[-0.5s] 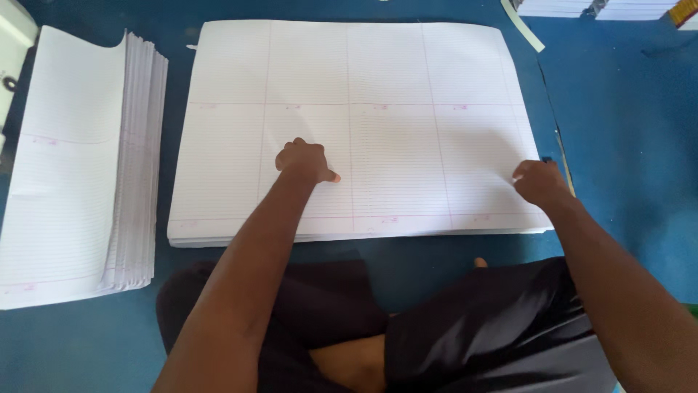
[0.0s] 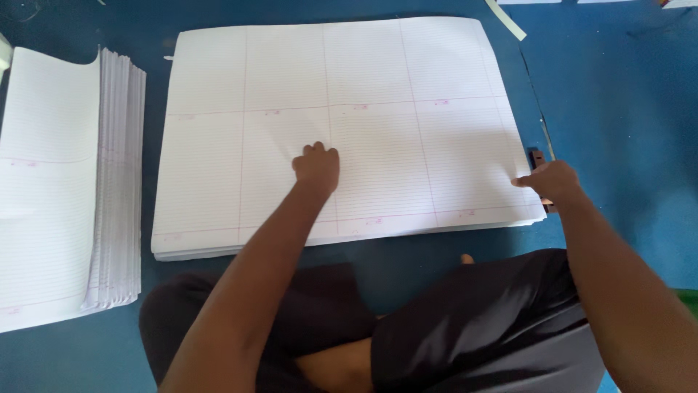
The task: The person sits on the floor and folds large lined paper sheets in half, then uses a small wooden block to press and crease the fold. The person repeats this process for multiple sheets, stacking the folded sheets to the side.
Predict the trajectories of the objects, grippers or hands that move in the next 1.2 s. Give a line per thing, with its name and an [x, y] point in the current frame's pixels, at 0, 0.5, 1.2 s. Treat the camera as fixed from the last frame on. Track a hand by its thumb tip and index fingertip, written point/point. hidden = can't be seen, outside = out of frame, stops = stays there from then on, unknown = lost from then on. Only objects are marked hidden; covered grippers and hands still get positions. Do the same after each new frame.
left hand: [330, 172]/[326, 160] [418, 189]/[416, 176] [421, 184]/[422, 177]
right hand: [502, 183]/[528, 179] [505, 182]/[539, 170] [511, 181]/[542, 166]

